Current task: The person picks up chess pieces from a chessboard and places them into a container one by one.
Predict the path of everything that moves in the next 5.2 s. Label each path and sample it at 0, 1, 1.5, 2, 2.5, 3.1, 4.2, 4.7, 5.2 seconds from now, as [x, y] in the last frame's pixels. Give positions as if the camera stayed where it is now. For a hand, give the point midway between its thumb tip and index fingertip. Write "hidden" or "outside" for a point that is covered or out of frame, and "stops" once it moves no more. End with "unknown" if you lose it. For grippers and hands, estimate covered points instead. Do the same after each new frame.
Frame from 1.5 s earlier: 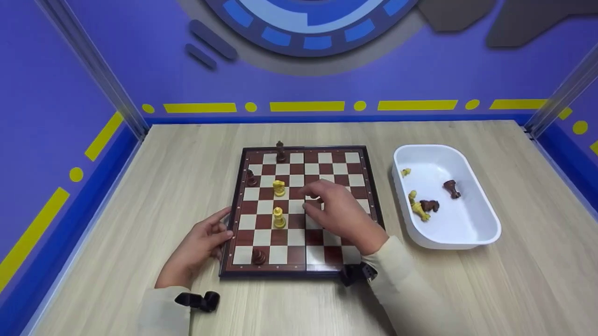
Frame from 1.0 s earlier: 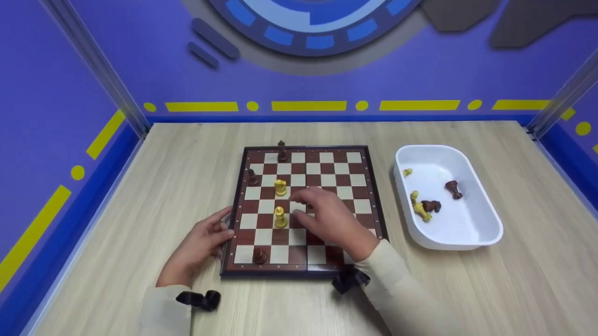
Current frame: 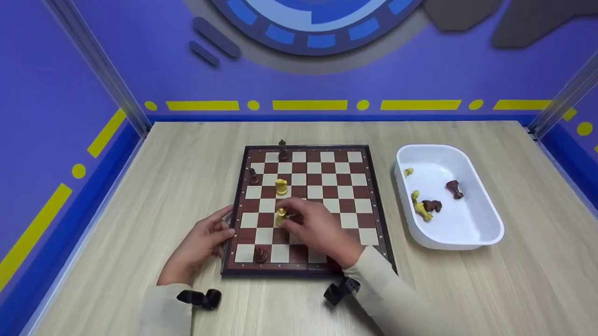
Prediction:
tall yellow chess piece: [280, 217] [283, 218] [283, 216] [285, 215] [286, 211] [290, 207] [314, 189] [327, 180] [339, 172]
right hand: [282, 218] [282, 220] [283, 216] [286, 216] [287, 212] [289, 208] [314, 187] [327, 179] [341, 170]

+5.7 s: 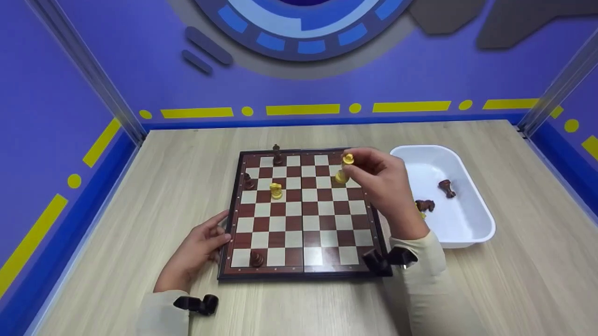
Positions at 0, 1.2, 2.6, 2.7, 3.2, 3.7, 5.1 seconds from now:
tall yellow chess piece: [345, 168] [379, 153] [405, 147] [405, 147] [407, 149] [409, 152] [411, 162]
right hand: [346, 165] [382, 150] [410, 143] [411, 143] [412, 145] [414, 148] [415, 158]

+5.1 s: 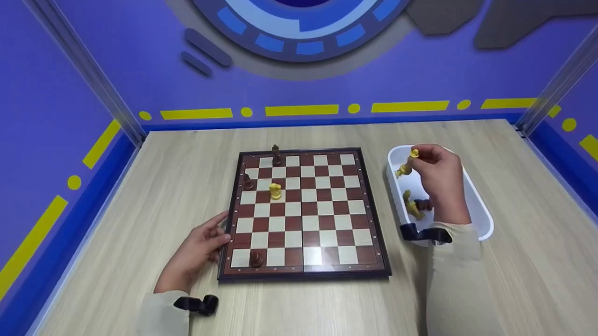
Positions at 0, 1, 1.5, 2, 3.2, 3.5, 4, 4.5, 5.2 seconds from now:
tall yellow chess piece: [409, 161] [401, 180] stops
right hand: [414, 158] [412, 163] [408, 163] [400, 162] [374, 166] [365, 170] [346, 177] [330, 186] [313, 197]

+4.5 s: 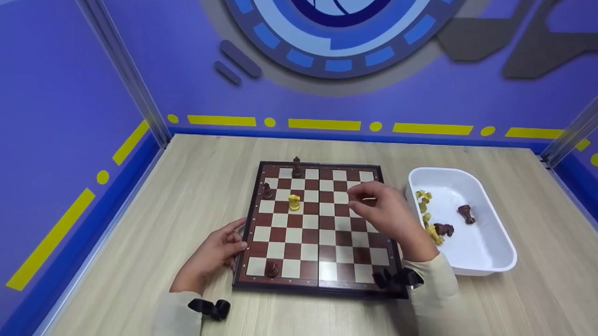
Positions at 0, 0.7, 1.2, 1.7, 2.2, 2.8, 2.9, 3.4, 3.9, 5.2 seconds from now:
right hand: [351, 202] [334, 212] [326, 216] [318, 223] [313, 228] [304, 234] [304, 234] [299, 239] [292, 246] [278, 258]

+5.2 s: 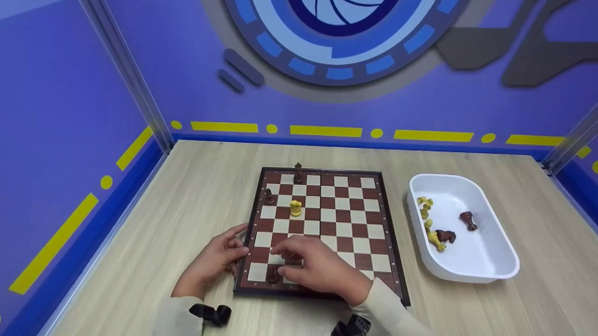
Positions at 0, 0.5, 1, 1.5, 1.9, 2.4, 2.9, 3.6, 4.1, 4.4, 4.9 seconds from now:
dark brown chess piece: [273, 274] [273, 274] [272, 273] [273, 273] [273, 274] [273, 273] [274, 272] [275, 268] [277, 264] [279, 260] [282, 256]

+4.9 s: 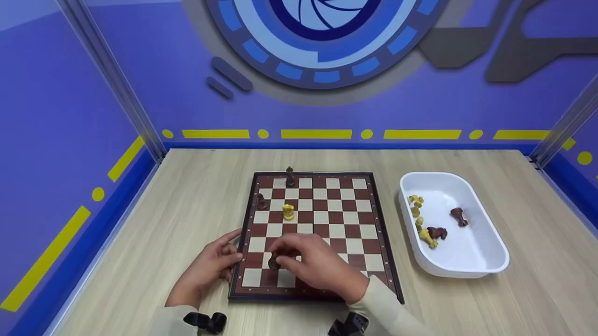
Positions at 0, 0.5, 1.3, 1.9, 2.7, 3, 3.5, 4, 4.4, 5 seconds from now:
dark brown chess piece: [275, 260] [280, 255] [296, 238] [305, 230] [316, 221] [324, 215] [334, 208] [346, 201] [356, 196] [371, 190]
right hand: [276, 258] [281, 252] [297, 236] [308, 227] [321, 217] [329, 212] [340, 205] [353, 197] [364, 192] [380, 187]

